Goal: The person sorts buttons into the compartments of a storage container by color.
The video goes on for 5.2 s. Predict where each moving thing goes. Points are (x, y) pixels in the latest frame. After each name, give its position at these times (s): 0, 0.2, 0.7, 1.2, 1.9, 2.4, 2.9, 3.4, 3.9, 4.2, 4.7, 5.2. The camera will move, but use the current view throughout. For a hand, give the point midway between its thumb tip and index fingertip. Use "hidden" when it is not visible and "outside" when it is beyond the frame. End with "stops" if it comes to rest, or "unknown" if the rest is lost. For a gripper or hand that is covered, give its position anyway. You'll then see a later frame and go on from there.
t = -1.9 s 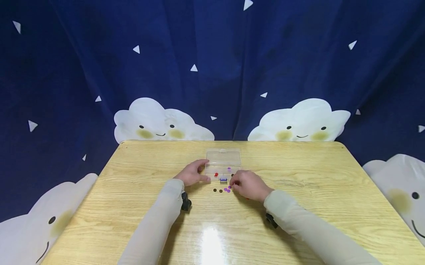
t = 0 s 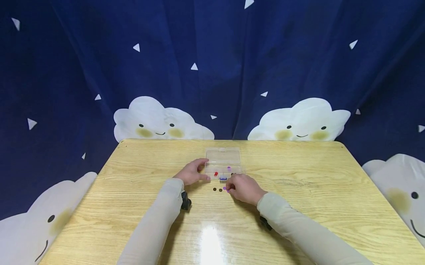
small purple button: (228, 190) (228, 190) (228, 191) (228, 191) (229, 188) (234, 182) (236, 171) (236, 163) (237, 164) (233, 166) (230, 167) (229, 167)
right hand: (230, 191) (231, 191) (231, 192) (231, 191) (233, 187) (236, 180) (238, 171) (239, 164) (240, 164) (236, 165) (234, 165) (232, 166)

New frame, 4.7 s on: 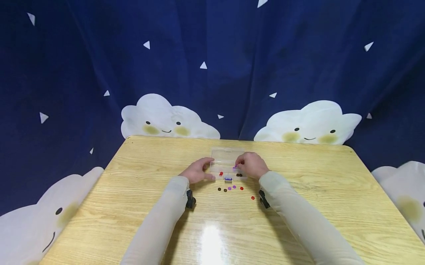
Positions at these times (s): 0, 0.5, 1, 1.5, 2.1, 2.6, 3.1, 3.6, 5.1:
right hand: (239, 166) (238, 166) (238, 166) (241, 164) (242, 168) (245, 173) (249, 183) (258, 193) (256, 197)

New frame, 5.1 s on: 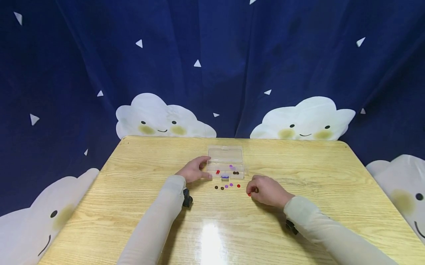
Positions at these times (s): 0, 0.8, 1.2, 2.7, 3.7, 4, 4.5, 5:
small red button: (250, 194) (250, 194) (250, 194) (247, 172) (240, 165) (237, 164) (230, 162) (222, 164)
right hand: (252, 194) (254, 195) (253, 193) (251, 172) (244, 166) (241, 165) (234, 164) (226, 165)

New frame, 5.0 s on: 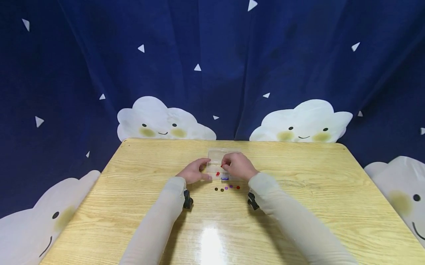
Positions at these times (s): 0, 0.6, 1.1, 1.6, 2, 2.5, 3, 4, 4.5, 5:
right hand: (225, 167) (222, 170) (222, 172) (222, 173) (221, 173) (221, 174) (222, 173) (230, 178) (240, 184) (235, 187)

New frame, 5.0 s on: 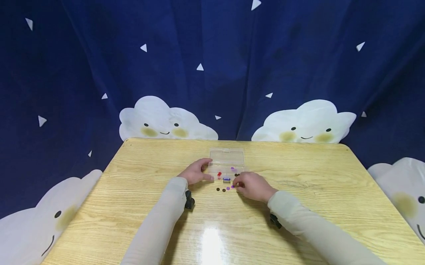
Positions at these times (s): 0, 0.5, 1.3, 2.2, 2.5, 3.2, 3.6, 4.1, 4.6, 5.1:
small purple button: (232, 187) (233, 187) (232, 187) (234, 185) (236, 179) (242, 166) (242, 164) (240, 164) (235, 162) (233, 162)
right hand: (237, 187) (235, 187) (235, 187) (235, 184) (238, 178) (245, 166) (244, 165) (242, 165) (238, 163) (236, 163)

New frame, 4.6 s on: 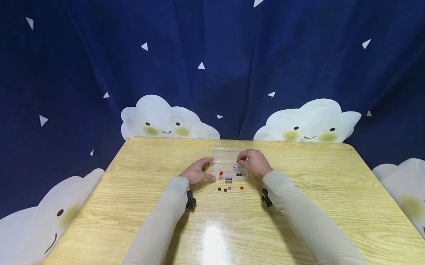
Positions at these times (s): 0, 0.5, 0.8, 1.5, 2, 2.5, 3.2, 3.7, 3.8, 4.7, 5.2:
right hand: (240, 162) (238, 163) (236, 163) (235, 165) (234, 166) (234, 166) (235, 165) (234, 166) (235, 167) (235, 170) (237, 172)

